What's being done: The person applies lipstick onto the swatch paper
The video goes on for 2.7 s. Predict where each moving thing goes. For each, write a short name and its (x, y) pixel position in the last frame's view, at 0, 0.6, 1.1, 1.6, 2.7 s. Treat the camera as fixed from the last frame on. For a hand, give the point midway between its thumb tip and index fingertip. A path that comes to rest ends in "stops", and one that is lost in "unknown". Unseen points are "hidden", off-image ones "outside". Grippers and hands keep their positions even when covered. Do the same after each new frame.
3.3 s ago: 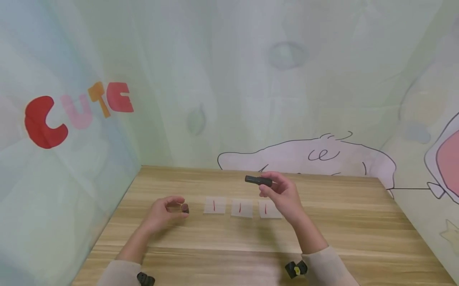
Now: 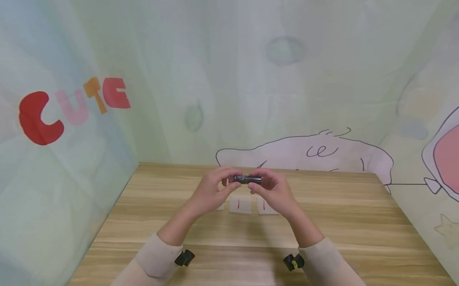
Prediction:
small dark lipstick cap: (238, 179) (238, 181) (240, 181) (243, 177) (261, 175)
left hand: (234, 180) (235, 181) (238, 182) (238, 177) (256, 177)

